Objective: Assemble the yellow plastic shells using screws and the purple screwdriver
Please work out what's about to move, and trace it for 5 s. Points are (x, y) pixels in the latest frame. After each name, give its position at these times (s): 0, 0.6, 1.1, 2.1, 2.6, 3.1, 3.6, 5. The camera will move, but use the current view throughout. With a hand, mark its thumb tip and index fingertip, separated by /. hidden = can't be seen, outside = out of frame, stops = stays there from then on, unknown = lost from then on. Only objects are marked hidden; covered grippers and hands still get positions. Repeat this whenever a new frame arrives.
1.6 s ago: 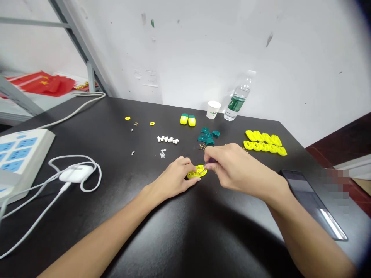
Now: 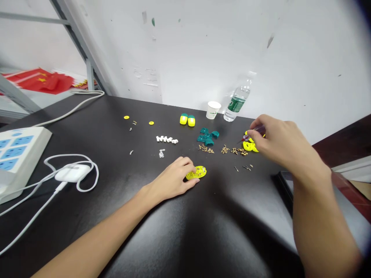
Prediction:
purple screwdriver: (253, 134) (249, 142) (248, 143) (213, 153) (209, 157) (207, 158) (220, 150) (235, 140)
left hand: (198, 180)/(196, 177) (198, 180)/(196, 176) (198, 180)/(196, 176) (197, 169)/(198, 170) (198, 171)/(196, 172) (199, 171)/(194, 169) (198, 179)/(198, 163) (192, 149)/(194, 151)
right hand: (252, 132)/(252, 134) (254, 140)/(250, 140) (253, 139)/(249, 141) (216, 151)/(215, 154) (213, 157)/(210, 158) (207, 161)/(206, 159) (221, 147)/(221, 149) (238, 136)/(236, 140)

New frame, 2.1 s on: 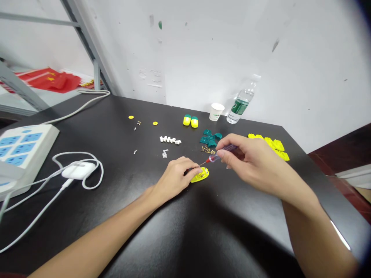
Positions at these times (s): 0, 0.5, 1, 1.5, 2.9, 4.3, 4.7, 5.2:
purple screwdriver: (217, 155) (213, 158) (211, 159) (224, 152) (240, 143) (236, 144) (237, 143) (234, 145)
left hand: (200, 170)/(201, 171) (201, 172)/(198, 173) (202, 173)/(197, 170) (201, 180)/(201, 165) (195, 150)/(197, 152) (201, 176)/(204, 182) (204, 180)/(203, 188) (203, 179)/(203, 185)
right hand: (220, 153)/(219, 156) (217, 159)/(214, 160) (211, 162)/(209, 161) (225, 150)/(225, 152) (242, 139)/(240, 143) (239, 140)/(237, 145) stops

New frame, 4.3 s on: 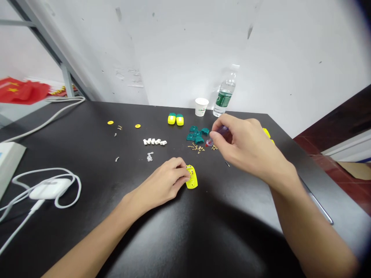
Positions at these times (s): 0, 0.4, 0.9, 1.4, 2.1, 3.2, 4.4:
purple screwdriver: (214, 138) (215, 138) (212, 140) (208, 144) (206, 143) (205, 145) (210, 144)
left hand: (187, 176)/(191, 181) (190, 180)/(191, 187) (190, 178)/(191, 184) (190, 178)/(190, 184) (190, 178)/(190, 186) (189, 179)/(189, 186) (193, 187)/(192, 162)
right hand: (216, 133)/(216, 139) (217, 133)/(216, 139) (216, 135)/(215, 140) (211, 139)/(210, 142) (209, 141)/(208, 143) (206, 143)/(207, 145) (211, 139)/(210, 144)

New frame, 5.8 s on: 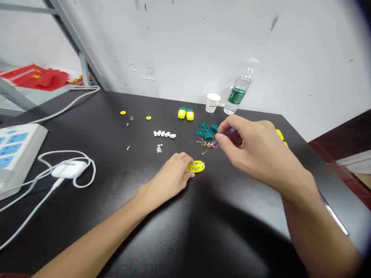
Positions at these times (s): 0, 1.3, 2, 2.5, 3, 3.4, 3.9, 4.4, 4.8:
purple screwdriver: (220, 140) (218, 141) (217, 143) (211, 147) (210, 147) (210, 147) (210, 146) (210, 146) (207, 144)
left hand: (192, 172)/(194, 167) (191, 173)/(192, 165) (200, 175)/(199, 161) (200, 173)/(199, 166) (199, 173)/(199, 165) (199, 173)/(199, 165) (199, 173)/(199, 167) stops
right hand: (223, 136)/(221, 139) (221, 139)/(219, 142) (219, 140)/(218, 145) (213, 143)/(214, 148) (211, 144)/(212, 148) (210, 144)/(212, 148) (208, 144)/(211, 148) (207, 143)/(210, 147) (208, 147)/(198, 139)

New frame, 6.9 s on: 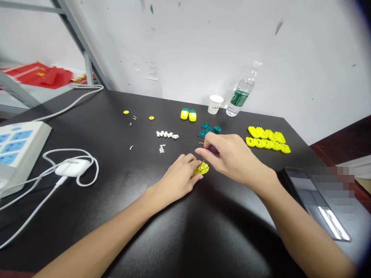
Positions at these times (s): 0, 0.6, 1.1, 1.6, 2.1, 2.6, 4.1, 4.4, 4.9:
right hand: (201, 152)/(208, 153) (203, 150)/(205, 150) (204, 152)/(201, 147) (202, 151)/(204, 150) (202, 150)/(200, 147) (202, 151)/(201, 151) (206, 155)/(194, 146) (204, 154)/(202, 152) (207, 155)/(197, 148)

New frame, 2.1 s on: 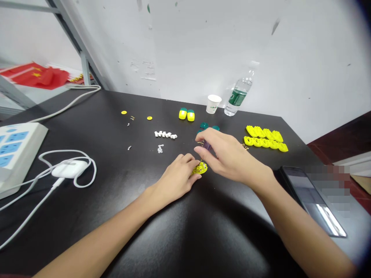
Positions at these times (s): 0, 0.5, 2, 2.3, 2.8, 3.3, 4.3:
right hand: (200, 150)/(198, 147) (200, 151)/(199, 151) (204, 155)/(192, 146) (202, 154)/(200, 152) (204, 155)/(195, 148) stops

